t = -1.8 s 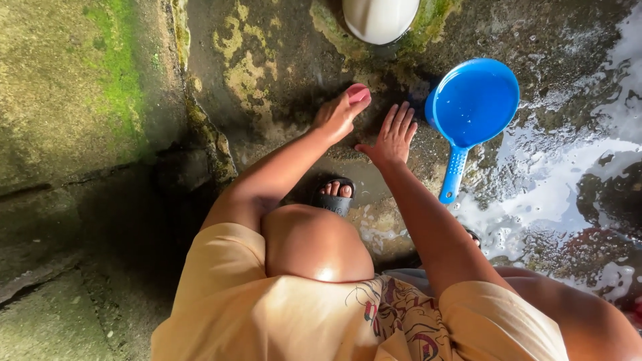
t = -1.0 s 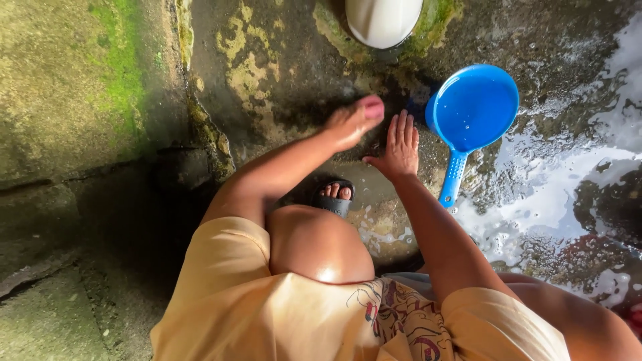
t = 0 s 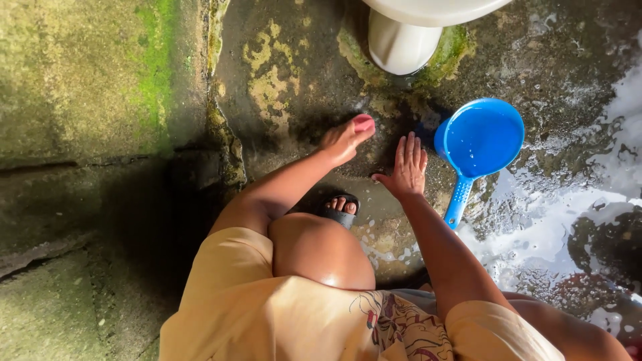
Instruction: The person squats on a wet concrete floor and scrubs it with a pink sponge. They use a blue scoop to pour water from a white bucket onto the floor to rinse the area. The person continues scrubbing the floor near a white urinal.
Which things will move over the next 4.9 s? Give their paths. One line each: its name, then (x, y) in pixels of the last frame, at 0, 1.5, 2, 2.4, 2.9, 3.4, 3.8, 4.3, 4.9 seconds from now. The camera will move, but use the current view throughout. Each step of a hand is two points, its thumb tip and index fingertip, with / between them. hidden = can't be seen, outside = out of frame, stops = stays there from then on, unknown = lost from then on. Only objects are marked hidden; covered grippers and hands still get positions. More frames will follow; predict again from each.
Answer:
pink scrub brush: (355, 128) (346, 132) (353, 147) (353, 143) (341, 120) (356, 132) (351, 118) (361, 129) (352, 112)
left hand: (368, 145)/(377, 135) (350, 147)/(365, 134) (347, 156)/(372, 141) (347, 155)/(369, 143) (346, 147)/(365, 130) (341, 135)/(361, 119) (349, 138)/(367, 117) (359, 145)/(378, 122) (349, 131)/(364, 112)
right hand: (372, 181)/(403, 139) (362, 172)/(384, 132) (362, 171)/(381, 132) (362, 170)/(381, 131) (361, 169)/(381, 130) (362, 168)/(382, 129) (363, 168)/(385, 128) stops

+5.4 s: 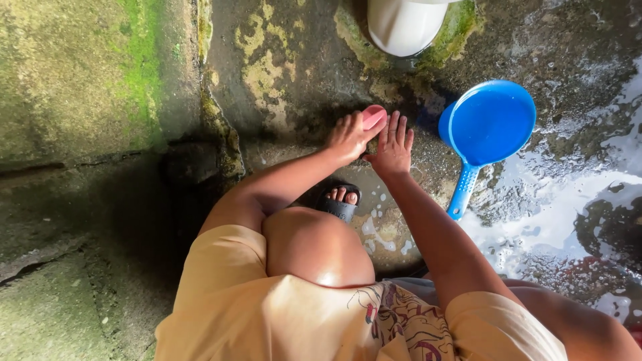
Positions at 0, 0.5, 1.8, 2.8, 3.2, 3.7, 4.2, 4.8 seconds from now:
pink scrub brush: (365, 122) (351, 103) (344, 127) (337, 110) (339, 112) (350, 115) (345, 100) (347, 98)
left hand: (358, 128)/(377, 108) (351, 122)/(368, 99) (339, 135)/(355, 116) (341, 133)/(358, 113) (341, 125)/(353, 107) (345, 130)/(362, 112) (346, 121)/(361, 103) (349, 114)/(364, 97)
right hand: (362, 161)/(388, 118) (363, 160)/(389, 117) (350, 157)/(372, 116) stops

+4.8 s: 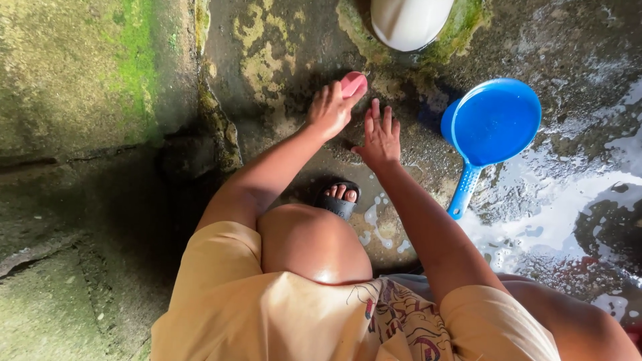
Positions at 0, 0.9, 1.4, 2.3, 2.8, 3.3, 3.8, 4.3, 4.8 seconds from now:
pink scrub brush: (346, 91) (351, 105) (335, 94) (341, 117) (337, 99) (350, 97) (364, 95) (356, 76) (377, 94)
left hand: (348, 108)/(364, 90) (350, 122)/(364, 102) (340, 113)/(350, 92) (342, 123)/(356, 105) (341, 116)/(354, 98) (352, 117)/(365, 95) (354, 92)/(368, 68) (360, 95)/(374, 74) (375, 107)/(389, 95)
right hand: (352, 153)/(370, 111) (353, 153)/(371, 112) (352, 153)/(371, 113) (349, 153)/(369, 112) (351, 152)/(371, 112) (353, 153)/(372, 111) (362, 144)/(381, 108) (363, 144)/(382, 106) (361, 145)/(391, 101)

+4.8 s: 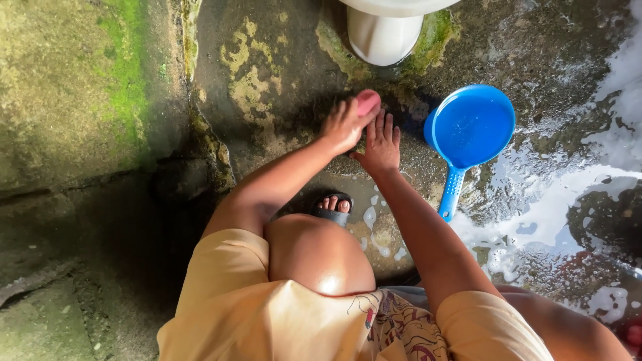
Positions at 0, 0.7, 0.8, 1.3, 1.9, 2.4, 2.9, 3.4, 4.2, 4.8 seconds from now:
pink scrub brush: (360, 108) (350, 75) (349, 75) (352, 72) (352, 83) (348, 87) (351, 83) (362, 101) (343, 150) (337, 172)
left hand: (359, 120)/(371, 108) (354, 93)/(366, 69) (353, 96)/(365, 70) (353, 97)/(369, 70) (360, 103)/(372, 76) (358, 108)/(365, 74) (360, 105)/(365, 75) (360, 120)/(374, 96) (343, 167)/(354, 147) (349, 189)/(349, 170)
right hand: (349, 158)/(374, 114) (359, 142)/(373, 108) (359, 139)/(372, 108) (362, 136)/(373, 109) (365, 136)/(373, 113) (370, 134)/(377, 113) (369, 139)/(386, 103) (367, 131)/(382, 99) (367, 174)/(380, 133) (360, 181)/(359, 141)

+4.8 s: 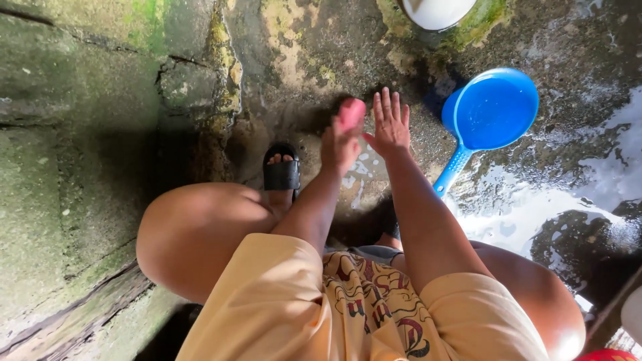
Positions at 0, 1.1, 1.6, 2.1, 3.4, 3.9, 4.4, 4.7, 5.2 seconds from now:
pink scrub brush: (348, 120) (338, 112) (359, 111) (368, 116) (348, 99) (348, 88) stops
left hand: (354, 142)/(361, 120) (349, 133)/(355, 110) (365, 127)/(369, 109) (368, 136)/(380, 115) (356, 114)/(362, 97) (357, 104)/(362, 73) (358, 104)/(368, 86) (361, 105)/(372, 89) (360, 106)/(366, 90)
right hand: (367, 137)/(379, 96) (369, 143)/(385, 102) (370, 143)/(392, 101) (371, 143)/(401, 98) (366, 136)/(390, 98) stops

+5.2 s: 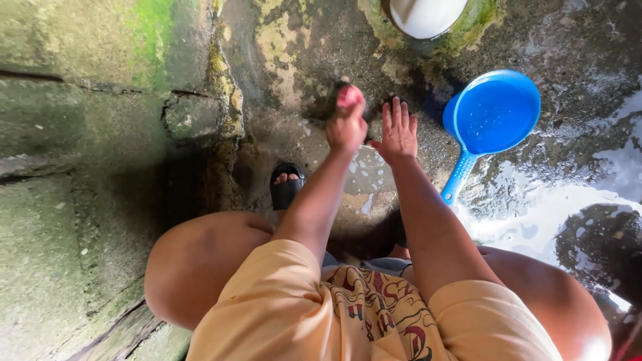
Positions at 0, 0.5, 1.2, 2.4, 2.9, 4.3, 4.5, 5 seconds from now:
pink scrub brush: (348, 106) (363, 114) (365, 107) (368, 102) (368, 102) (375, 105) stops
blue plastic scoop: (493, 116) (493, 116) (493, 116) (493, 116) (493, 116) (497, 78) (490, 62) (483, 58)
left hand: (359, 118)/(364, 102) (370, 123)/(379, 107) (373, 116)/(380, 101) (374, 114)/(382, 102) (374, 116)/(382, 101) (462, 90)/(456, 100) (457, 84)/(455, 92) (429, 59)/(424, 76)
right hand: (370, 146)/(387, 106) (372, 146)/(386, 106) (372, 147)/(384, 103) (370, 146)/(392, 103) (371, 146)/(394, 103) (433, 154)/(457, 125) (405, 122)/(427, 91) (396, 120)/(416, 92)

